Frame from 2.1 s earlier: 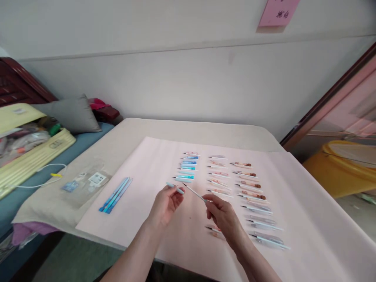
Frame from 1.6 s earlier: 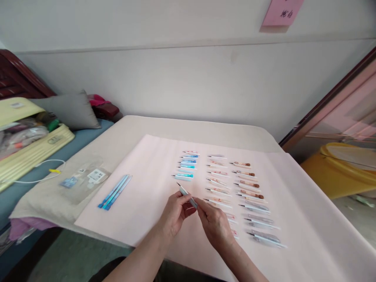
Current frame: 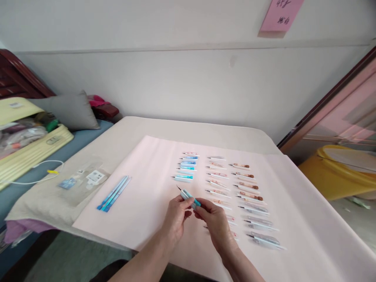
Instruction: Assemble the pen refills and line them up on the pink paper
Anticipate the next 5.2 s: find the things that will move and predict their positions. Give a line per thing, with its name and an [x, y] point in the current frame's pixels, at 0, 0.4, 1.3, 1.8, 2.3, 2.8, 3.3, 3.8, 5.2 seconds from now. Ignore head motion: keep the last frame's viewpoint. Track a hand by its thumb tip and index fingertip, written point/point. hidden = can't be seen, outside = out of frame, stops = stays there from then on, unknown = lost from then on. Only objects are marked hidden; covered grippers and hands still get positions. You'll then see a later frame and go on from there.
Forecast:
teal pen (refill with cap): [189, 197] [194, 200] [190, 188] [188, 188] stops
light teal pen barrel: [188, 200] [190, 203] [186, 191] [185, 192] [181, 193] stops
blue pen (refill with cap): [114, 193] [114, 193] [114, 193] [114, 193] [114, 193] [114, 193] [110, 200] [196, 205] [191, 198]
left hand: [194, 199]/[193, 201] [187, 191]/[184, 192] [183, 185]/[179, 185] [179, 187]/[175, 182] [181, 197]/[182, 197] [128, 184]/[128, 182] [133, 186]/[133, 187] [188, 191]/[188, 191] [187, 187]/[186, 181]
right hand: [195, 205]/[193, 199] [197, 204]/[194, 198] [212, 196]/[208, 193] [212, 195]/[207, 193] [211, 196]/[207, 194] [210, 197]/[206, 195] [211, 197]/[206, 196] [203, 199]/[193, 204] [195, 206]/[199, 218]

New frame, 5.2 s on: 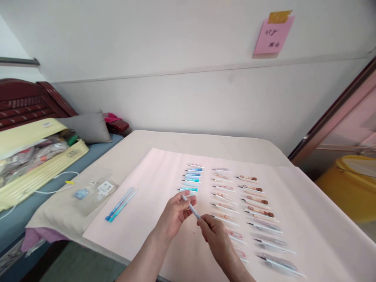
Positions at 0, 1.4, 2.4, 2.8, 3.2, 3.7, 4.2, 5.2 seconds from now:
blue pen (refill with cap): [193, 210] [204, 209] [209, 225] [202, 219] [197, 215] [190, 214] [188, 209] [187, 214]
light blue pen barrel: hidden [185, 204] [206, 227] [200, 220] [194, 217] [189, 218] stops
left hand: [190, 200]/[190, 193] [184, 197]/[183, 198] [211, 222]/[209, 218] [204, 214]/[201, 211] [193, 208]/[191, 205] [187, 210]/[183, 208] [180, 208]/[177, 206] [180, 218]/[184, 211]
right hand: [199, 219]/[203, 233] [212, 214]/[211, 211] [206, 215]/[203, 212] [204, 214]/[199, 209] [199, 219]/[195, 210] [204, 214]/[205, 206] [215, 211]/[212, 206] [212, 212]/[209, 207]

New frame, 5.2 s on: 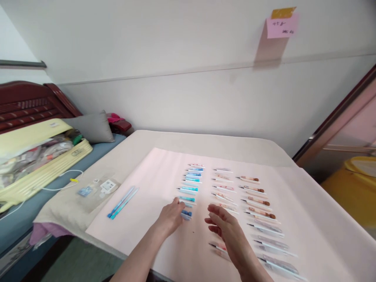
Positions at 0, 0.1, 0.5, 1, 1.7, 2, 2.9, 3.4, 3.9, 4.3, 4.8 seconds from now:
teal pen (refill with cap): [124, 204] [124, 204] [124, 204] [195, 219] [195, 214] [193, 213] [195, 212] [195, 211] [198, 212] [201, 209] [203, 205]
light teal pen barrel: hidden hidden hidden hidden hidden hidden [189, 202] [180, 198] [179, 196] [188, 205] [180, 199]
left hand: [180, 217]/[184, 211] [175, 207]/[177, 202] [134, 194]/[135, 193] [189, 203]/[186, 202] [191, 201]/[192, 199] [191, 199]/[188, 204] [192, 201]/[193, 197] [180, 192]/[180, 192] [182, 195]/[181, 196] [189, 200]/[189, 201] [178, 194]/[177, 194]
right hand: [212, 212]/[209, 207] [211, 211]/[208, 208] [209, 213]/[206, 211] [201, 213]/[196, 216] [198, 216]/[196, 228] [195, 217]/[199, 231] [197, 217]/[202, 232] [199, 216]/[203, 230] [204, 218]/[205, 220] [208, 214]/[209, 216] [210, 211]/[211, 214]

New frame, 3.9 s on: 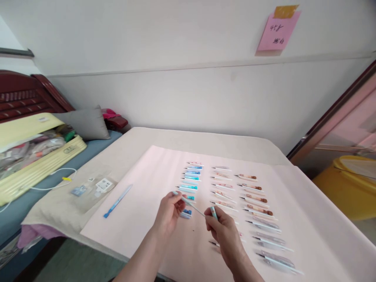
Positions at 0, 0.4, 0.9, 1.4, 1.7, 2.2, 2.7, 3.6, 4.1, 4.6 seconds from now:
teal pen (refill with cap): [200, 211] [203, 208] [205, 205] [206, 210] [201, 211] [203, 212] [203, 210] [203, 213] [200, 219] [204, 225]
light teal pen barrel: [179, 195] [189, 204] [181, 198] [154, 184] [161, 193] [166, 201] [173, 210] [173, 212] [160, 226] [172, 255]
left hand: [182, 193]/[181, 194] [190, 199]/[189, 200] [178, 193]/[177, 193] [155, 181]/[154, 181] [164, 192]/[164, 186] [167, 198]/[168, 201] [181, 203]/[180, 204] [184, 203]/[181, 205] [170, 218]/[169, 219] [178, 243]/[180, 240]
right hand: [206, 217]/[206, 218] [209, 213]/[210, 214] [212, 210]/[212, 212] [216, 215]/[216, 219] [210, 216]/[211, 220] [209, 218]/[209, 222] [208, 216]/[208, 219] [210, 217]/[209, 222] [209, 218]/[209, 222] [213, 220]/[213, 225]

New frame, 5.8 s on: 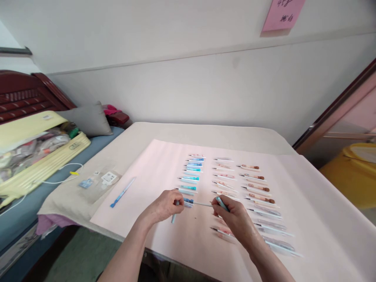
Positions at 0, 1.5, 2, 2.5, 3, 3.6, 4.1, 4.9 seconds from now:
teal pen (refill with cap): [203, 204] [200, 200] [201, 197] [201, 197] [202, 198] [206, 201] stops
light teal pen barrel: [174, 215] [177, 207] [176, 184] [178, 185] [179, 186] [188, 192] stops
left hand: [182, 207]/[182, 210] [186, 196]/[186, 198] [175, 182]/[171, 177] [179, 183]/[176, 181] [182, 184]/[181, 186] [187, 189]/[188, 191] stops

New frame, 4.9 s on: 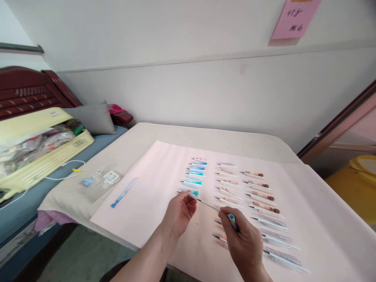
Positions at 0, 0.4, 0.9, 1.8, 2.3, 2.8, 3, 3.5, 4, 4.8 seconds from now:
teal pen (refill with cap): [211, 206] [211, 209] [210, 208] [209, 208] [210, 205] [207, 208] [205, 207] [210, 217] [207, 213] [197, 207]
light teal pen barrel: [192, 196] [198, 198] [200, 202] [192, 198] [183, 191] [200, 203] [198, 203] [208, 219] [205, 215] [195, 209]
left hand: [190, 192]/[191, 193] [198, 196]/[199, 195] [200, 198]/[200, 199] [194, 195]/[195, 196] [185, 190]/[187, 190] [203, 204]/[202, 200] [199, 199]/[199, 197] [214, 216]/[213, 213] [210, 211]/[209, 208] [178, 188]/[176, 188]
right hand: [222, 213]/[221, 214] [216, 216]/[214, 215] [211, 211]/[216, 211] [215, 210]/[216, 216] [225, 208]/[226, 218] [216, 209]/[217, 217] [212, 210]/[216, 220] [213, 206]/[208, 207] [211, 207]/[205, 204] [202, 213]/[201, 206]

